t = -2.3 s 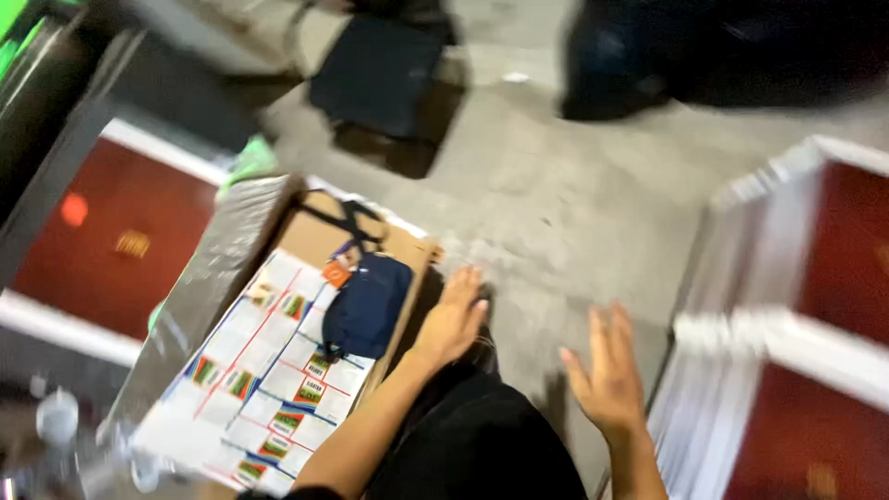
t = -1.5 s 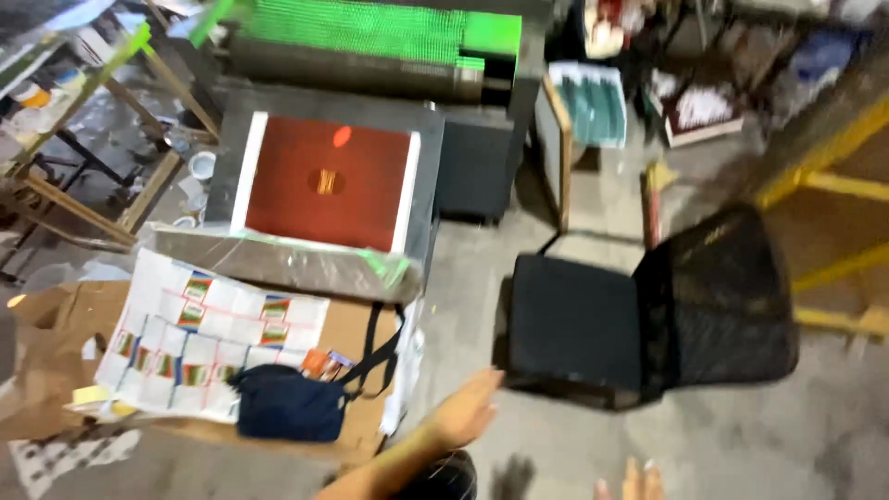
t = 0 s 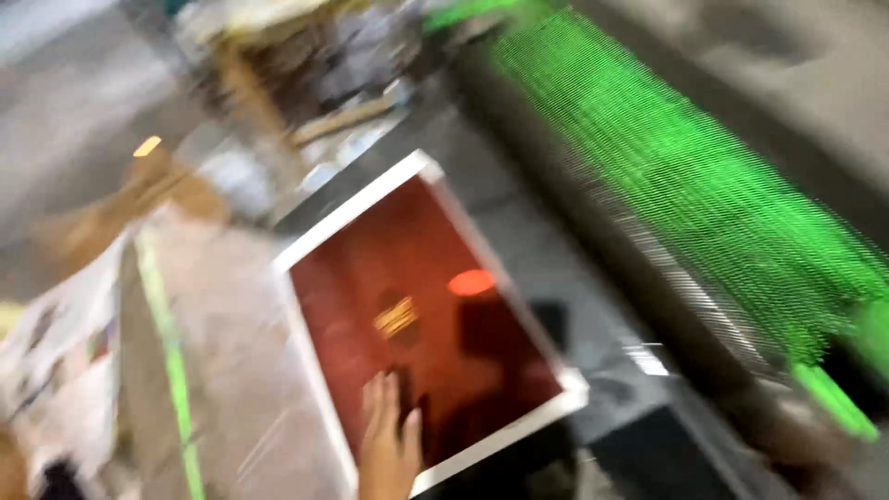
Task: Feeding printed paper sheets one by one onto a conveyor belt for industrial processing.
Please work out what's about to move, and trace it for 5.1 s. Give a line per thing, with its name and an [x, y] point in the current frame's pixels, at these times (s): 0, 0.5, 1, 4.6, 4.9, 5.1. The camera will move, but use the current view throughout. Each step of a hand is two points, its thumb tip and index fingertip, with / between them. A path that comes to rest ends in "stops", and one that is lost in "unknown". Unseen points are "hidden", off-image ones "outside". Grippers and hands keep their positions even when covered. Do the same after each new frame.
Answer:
left hand: [411, 416]/[388, 379] [389, 413]/[362, 384] [385, 457]/[354, 427] [331, 467]/[303, 439] [344, 453]/[323, 439] [361, 456]/[328, 433]

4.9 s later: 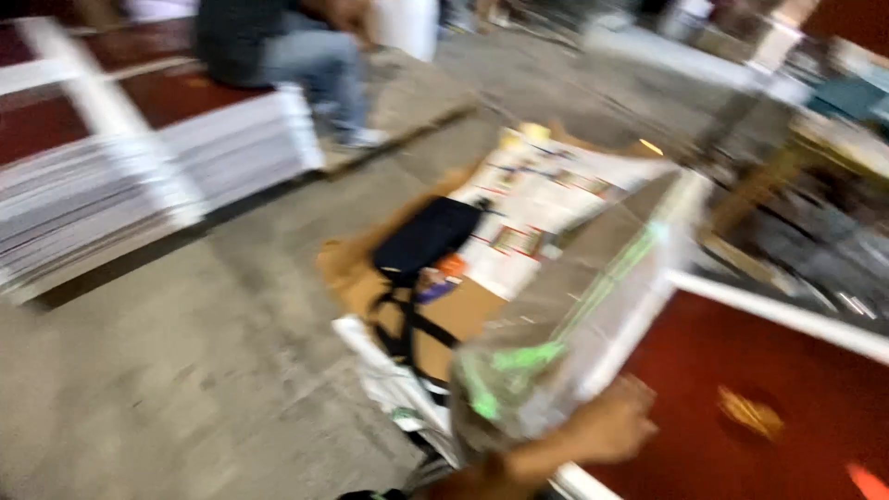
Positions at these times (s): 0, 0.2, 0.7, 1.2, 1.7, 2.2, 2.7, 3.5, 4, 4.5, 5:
left hand: [652, 432]/[644, 404] [640, 452]/[638, 407] [637, 461]/[640, 420] [680, 448]/[683, 403] [650, 448]/[653, 415] [653, 452]/[657, 418] [655, 451]/[644, 407] [662, 454]/[655, 431] [658, 452]/[649, 430] outside/[610, 474] outside/[617, 479]

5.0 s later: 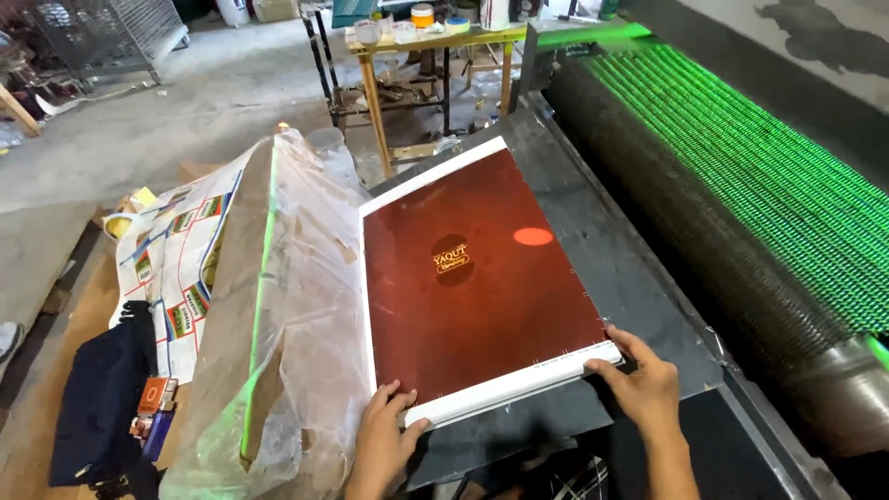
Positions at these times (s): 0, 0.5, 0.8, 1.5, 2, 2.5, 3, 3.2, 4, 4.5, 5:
left hand: [424, 416]/[413, 385] [405, 332]/[391, 315] [413, 334]/[400, 323] stops
right hand: [590, 362]/[610, 330] [558, 318]/[592, 283] [566, 324]/[601, 292] [632, 321]/[648, 304] [631, 332]/[643, 315] [601, 357]/[622, 336] stops

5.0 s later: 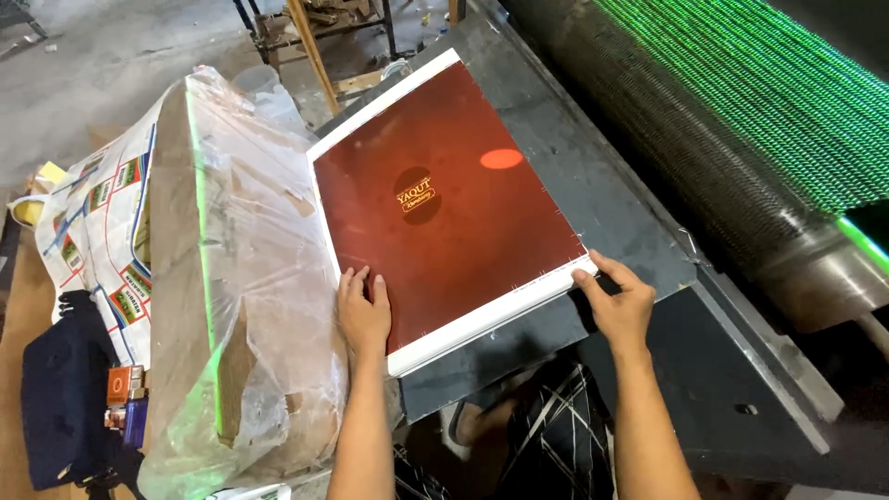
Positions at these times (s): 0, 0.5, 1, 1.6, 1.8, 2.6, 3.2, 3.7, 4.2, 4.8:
right hand: [577, 272]/[594, 252] [579, 271]/[594, 251] [573, 268]/[582, 231] [633, 247]/[615, 216] [582, 263]/[577, 226] [587, 256]/[579, 227] [585, 254]/[580, 227] [572, 252]/[576, 226] stops

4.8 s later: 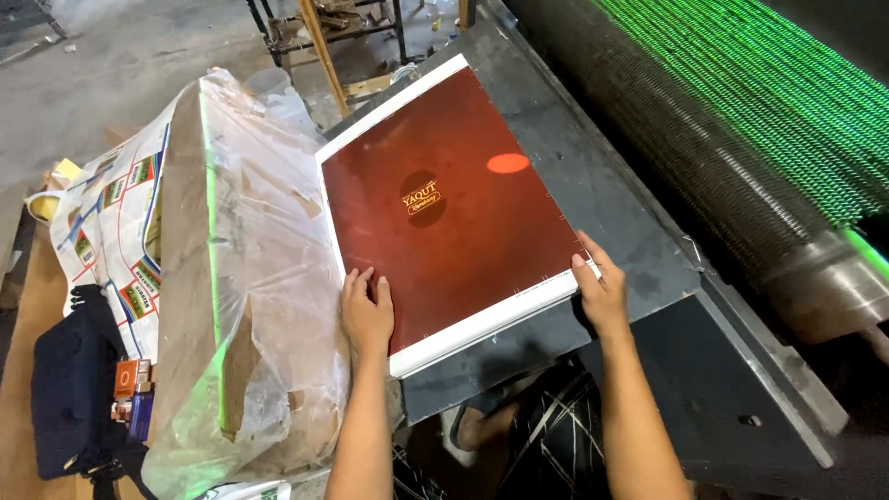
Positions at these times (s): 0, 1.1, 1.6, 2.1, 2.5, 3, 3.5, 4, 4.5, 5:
glossy maroon printed sheet: hidden hidden hidden hidden hidden hidden [787, 28] [787, 28] [787, 28] [624, 55]
right hand: [575, 258]/[580, 233] [575, 257]/[579, 232] [576, 257]/[579, 233] [575, 257]/[580, 232] [576, 258]/[580, 233] [577, 269]/[582, 238] [597, 258]/[597, 230] [661, 230]/[641, 221] [691, 211]/[666, 201] [671, 199]/[647, 194]

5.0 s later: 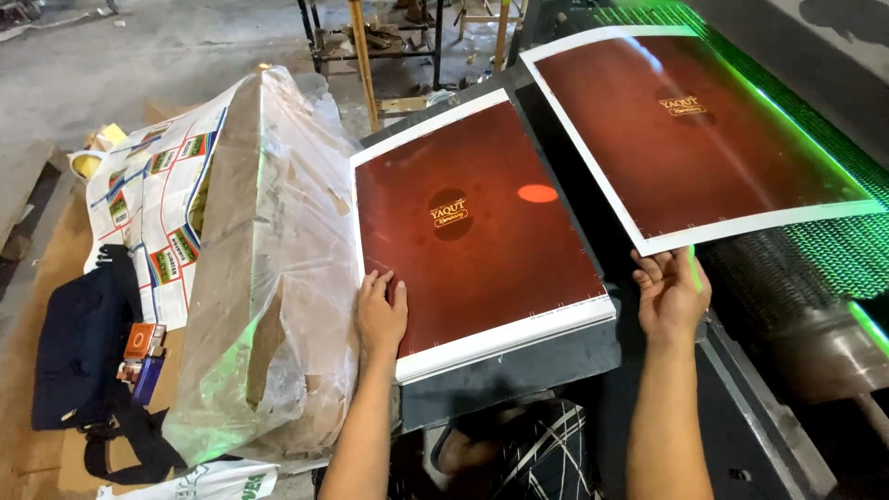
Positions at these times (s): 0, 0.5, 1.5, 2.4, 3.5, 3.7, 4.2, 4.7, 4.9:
glossy maroon printed sheet: [682, 108] [593, 128] [508, 190] [507, 191] hidden hidden hidden hidden hidden
glossy maroon printed sheet: hidden [754, 101] [754, 101] [754, 101] [445, 193] [443, 197] [454, 212] stops
glossy maroon printed sheet: hidden hidden hidden hidden [692, 104] [692, 104] [692, 104] [651, 111] [659, 108]
left hand: [400, 285]/[390, 274] [400, 285]/[390, 274] [421, 295]/[381, 262] [392, 284]/[383, 268] [392, 286]/[378, 264] [407, 296]/[392, 273] stops
right hand: [690, 247]/[668, 240] [591, 276]/[577, 274] [553, 350]/[562, 341] [697, 276]/[688, 264] [626, 268]/[646, 255] [604, 272]/[621, 261] [592, 280]/[603, 273] [650, 236]/[659, 227] [664, 225]/[684, 207]

